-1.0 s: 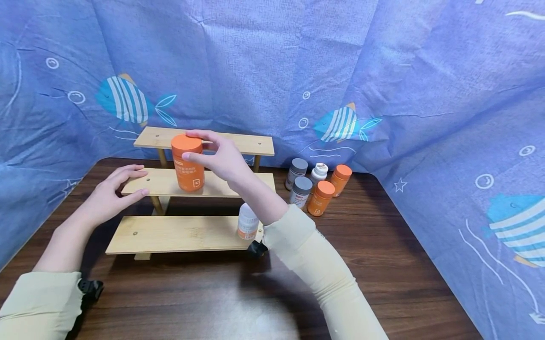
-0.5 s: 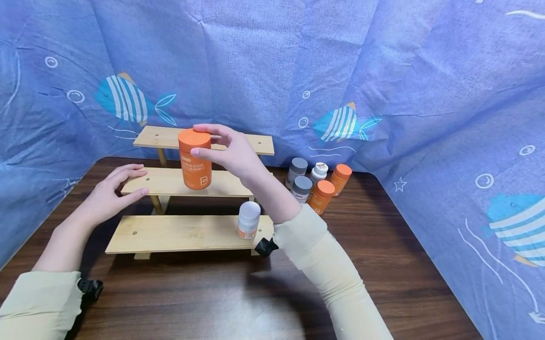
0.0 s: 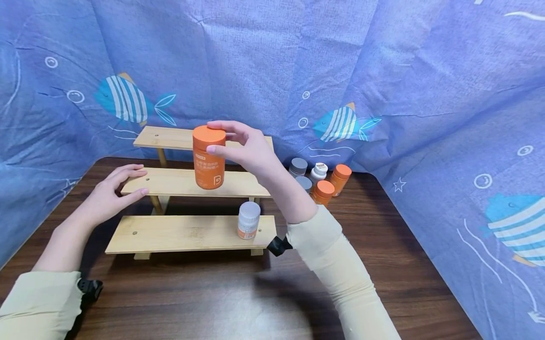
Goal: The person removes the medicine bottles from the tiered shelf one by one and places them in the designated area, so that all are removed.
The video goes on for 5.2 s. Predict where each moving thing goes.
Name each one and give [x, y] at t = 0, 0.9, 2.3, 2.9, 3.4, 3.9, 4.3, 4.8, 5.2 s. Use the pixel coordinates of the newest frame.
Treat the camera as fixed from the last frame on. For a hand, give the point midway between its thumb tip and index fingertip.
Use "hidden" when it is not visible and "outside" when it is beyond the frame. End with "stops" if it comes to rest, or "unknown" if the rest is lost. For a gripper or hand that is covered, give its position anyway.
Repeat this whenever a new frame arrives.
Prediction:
orange medicine bottle: [209, 158] [247, 158] [306, 172] [333, 176] [352, 181] [357, 184] [354, 189] [351, 196] [346, 197]
right hand: [207, 135] [245, 139] [310, 157] [343, 164] [362, 171] [369, 176] [367, 181] [361, 187] [355, 189]

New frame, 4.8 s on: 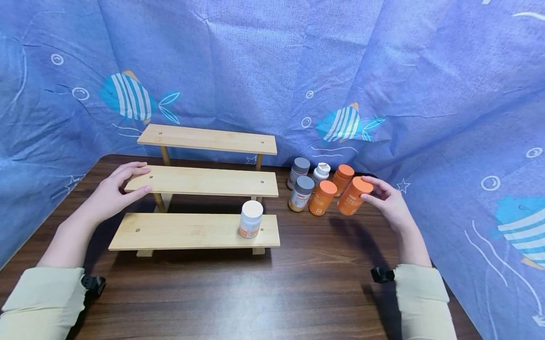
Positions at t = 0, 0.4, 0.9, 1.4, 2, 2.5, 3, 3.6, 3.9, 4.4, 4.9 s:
orange medicine bottle: [354, 195] [350, 197] [344, 199] stops
right hand: [364, 187] [358, 189] [353, 190] [353, 190] [357, 188] [359, 181] [356, 175] [345, 171] [332, 173] [310, 181] [284, 192]

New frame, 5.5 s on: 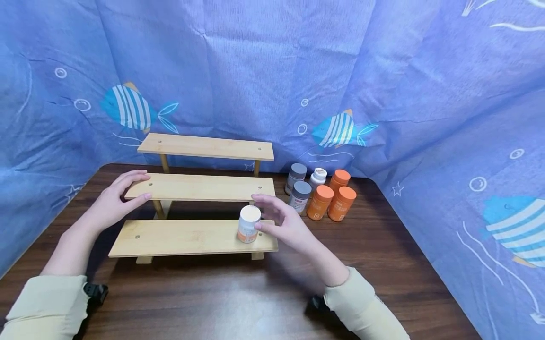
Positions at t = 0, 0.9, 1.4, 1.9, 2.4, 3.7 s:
small white medicine bottle with orange label: [249, 224] [252, 223] [272, 219] [292, 216] [298, 221] hidden
right hand: [254, 212] [251, 216] [273, 211] [294, 212] [301, 216] unknown

